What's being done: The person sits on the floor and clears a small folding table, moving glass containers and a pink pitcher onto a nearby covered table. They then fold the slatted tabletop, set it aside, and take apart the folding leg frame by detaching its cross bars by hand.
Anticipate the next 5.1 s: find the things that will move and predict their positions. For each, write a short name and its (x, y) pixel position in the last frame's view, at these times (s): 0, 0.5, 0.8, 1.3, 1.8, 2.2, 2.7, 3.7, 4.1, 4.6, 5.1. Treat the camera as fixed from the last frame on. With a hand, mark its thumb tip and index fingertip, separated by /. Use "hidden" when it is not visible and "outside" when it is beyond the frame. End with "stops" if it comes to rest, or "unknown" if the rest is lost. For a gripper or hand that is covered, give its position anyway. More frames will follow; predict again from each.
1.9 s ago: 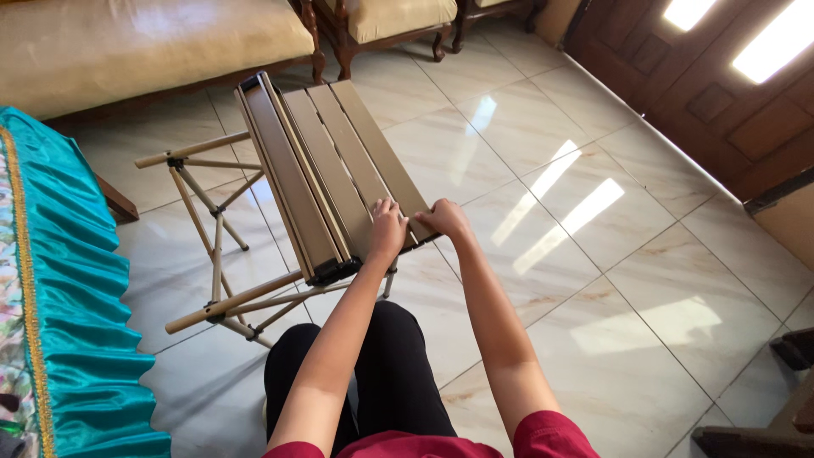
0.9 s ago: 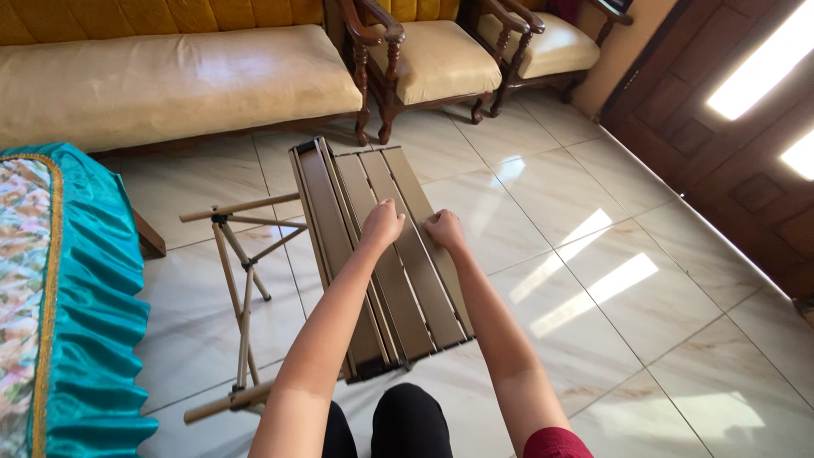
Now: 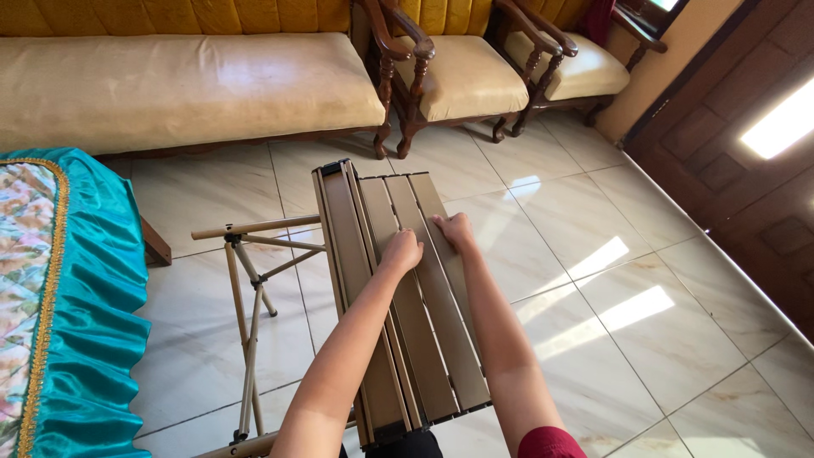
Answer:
tan slatted folding tabletop: (397, 290) (397, 290) (402, 296) (401, 290) (409, 281) (404, 286) (403, 280) (397, 281) (393, 285) (380, 289) (377, 292)
left hand: (421, 244)/(412, 238) (420, 243)/(412, 239) (420, 246)/(412, 241) (425, 247)/(416, 232) (422, 241)/(411, 235) (398, 259)/(392, 241) (382, 286)/(359, 267) (388, 292)/(373, 278) (374, 282)/(370, 269) (332, 285)/(352, 269) (341, 281)/(354, 273)
right hand: (433, 217)/(442, 230) (431, 216)/(446, 226) (429, 216)/(444, 238) (424, 209)/(444, 206) (444, 239)/(450, 244) (462, 278)/(463, 280) (466, 282)/(469, 283) (432, 265)/(434, 265) (415, 269)/(419, 271) (377, 282)/(384, 281) (362, 301)/(377, 292)

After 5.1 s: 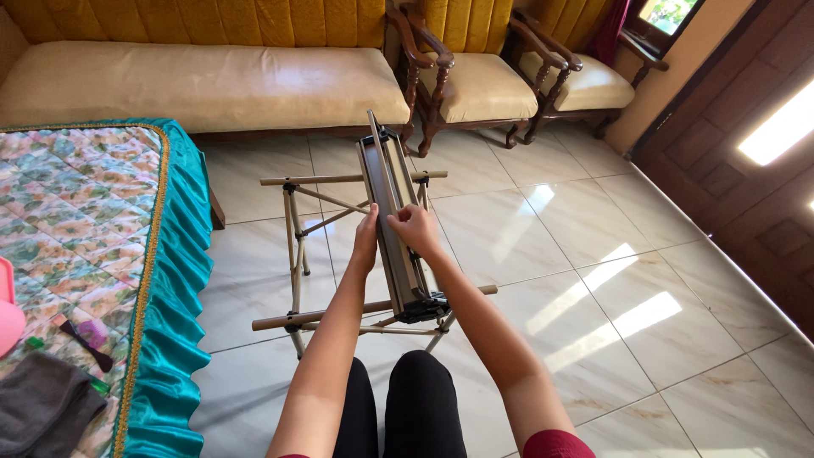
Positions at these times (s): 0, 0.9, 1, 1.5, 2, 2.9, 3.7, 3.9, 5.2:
tan slatted folding tabletop: (399, 219) (395, 218) (396, 218) (396, 218) (397, 220) (391, 216) (324, 209) (288, 217) (89, 235)
left hand: (372, 208)/(382, 208) (376, 225)/(383, 229) (378, 227)/(383, 228) (380, 232)/(375, 229) (389, 244)/(373, 241) (379, 253)/(379, 252) (310, 261)/(310, 257) (273, 269)/(277, 264) (72, 284)/(80, 282)
right hand: (388, 219)/(400, 217) (379, 242)/(387, 239) (380, 242)/(386, 240) (381, 257)/(383, 253) (418, 227)/(419, 221) (417, 249)/(414, 257) (357, 250)/(353, 254) (322, 256)/(321, 259) (128, 255)/(136, 261)

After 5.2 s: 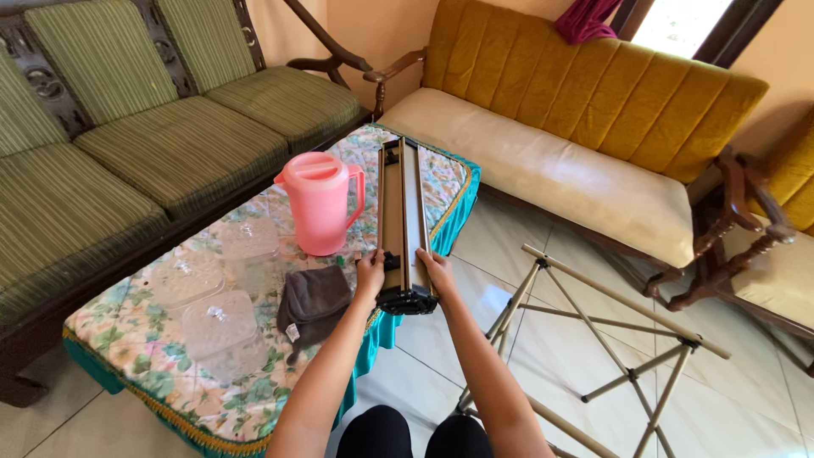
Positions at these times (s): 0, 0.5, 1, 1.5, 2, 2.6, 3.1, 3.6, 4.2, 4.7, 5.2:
tan metal cross bar: (553, 421) (553, 421) (553, 421) (553, 421) (553, 421) (553, 421) (553, 421) (553, 421) (602, 447) (595, 442) (599, 436)
left hand: (383, 248)/(383, 248) (380, 235)/(381, 240) (375, 238)/(376, 244) (377, 237)/(377, 247) (380, 250)/(380, 246) (401, 279)/(405, 273) (477, 324)/(479, 318) (521, 364)/(519, 358) (502, 373)/(501, 363) (496, 390)/(496, 371) (501, 382)/(500, 369)
right hand: (421, 251)/(418, 256) (413, 237)/(412, 242) (409, 238)/(407, 244) (410, 245)/(410, 251) (417, 258)/(422, 252) (432, 286)/(433, 278) (490, 322)/(487, 314) (533, 367)/(530, 361) (520, 387)/(521, 383) (509, 397)/(517, 382) (516, 393)/(521, 381)

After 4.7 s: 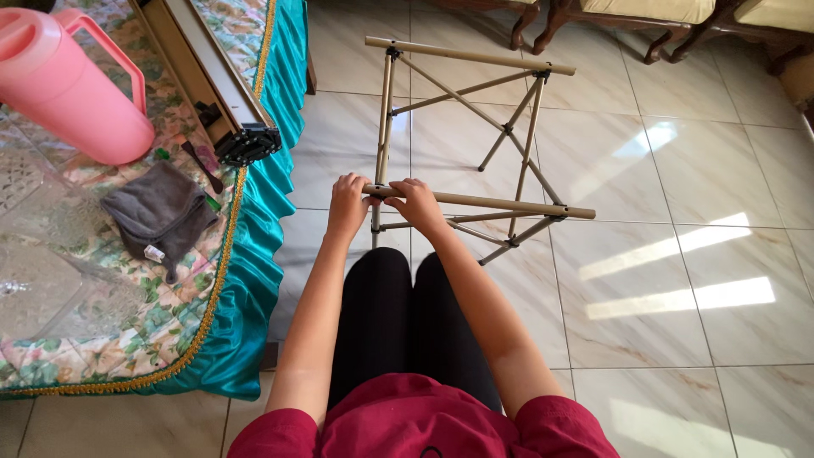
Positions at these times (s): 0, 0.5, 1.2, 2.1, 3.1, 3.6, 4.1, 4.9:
left hand: (377, 201)/(370, 185) (381, 192)/(375, 181) (385, 196)/(376, 182) (386, 201)/(368, 187) (390, 199)/(389, 192) (384, 203)/(388, 197) (369, 189)/(367, 182) (376, 174)/(373, 174)
right hand: (388, 200)/(391, 185) (396, 195)/(396, 183) (392, 199)/(409, 191) (387, 189)/(405, 191) (402, 180)/(408, 179) (403, 176)/(413, 191) (409, 204)/(411, 202) (402, 191)/(401, 192)

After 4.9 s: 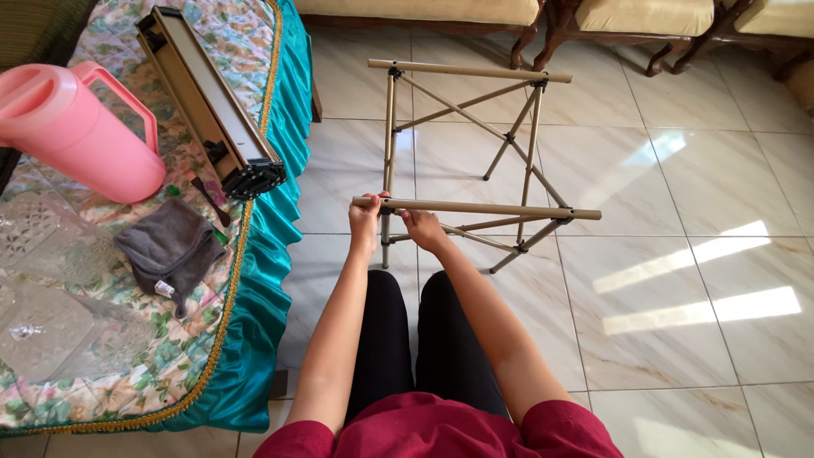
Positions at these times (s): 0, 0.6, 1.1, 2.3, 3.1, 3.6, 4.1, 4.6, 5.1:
tan metal cross bar: (476, 209) (473, 206) (473, 207) (472, 199) stops
left hand: (377, 196)/(375, 197) (397, 208)/(373, 197) (398, 208)/(380, 199) (364, 181)/(364, 173) (359, 173)/(356, 167) (355, 178)/(353, 169) (395, 198)/(394, 193) (405, 195)/(404, 190) (436, 202)/(435, 197)
right hand: (404, 212)/(403, 213) (403, 212)/(403, 213) (402, 214)/(403, 216) (407, 218)/(411, 209) (410, 220)/(415, 219) (435, 193)/(443, 180) (439, 198)/(443, 185) (448, 194)/(450, 177) (466, 200)/(473, 186)

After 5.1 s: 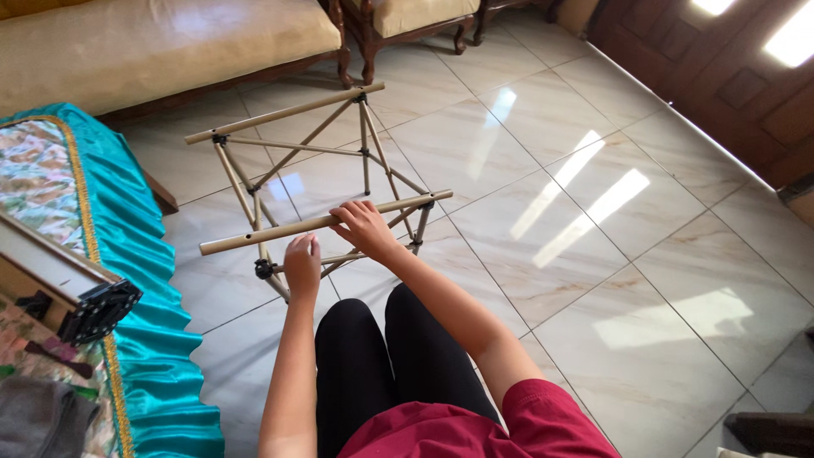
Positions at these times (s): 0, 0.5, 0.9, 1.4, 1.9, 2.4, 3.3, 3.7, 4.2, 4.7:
tan metal cross bar: (336, 220) (342, 223) (344, 208) (342, 208) (346, 220) (345, 219) (344, 200) (340, 204) (344, 199) (337, 206)
left hand: (314, 239)/(312, 235) (362, 248)/(361, 245) (365, 249)/(364, 249) (364, 249)/(363, 248) (367, 250)/(367, 249) (367, 251)/(366, 250) (366, 247)/(361, 242) (353, 211)/(351, 206) (359, 201)/(351, 190) (342, 208)/(335, 201)
right hand: (334, 227)/(333, 213) (352, 229)/(350, 216) (360, 213)/(360, 199) (348, 215)/(349, 203) (358, 225)/(356, 212) (352, 226)/(351, 211) (363, 208)/(361, 192) (361, 213)/(357, 193) (414, 204)/(420, 192) (440, 202)/(448, 194)

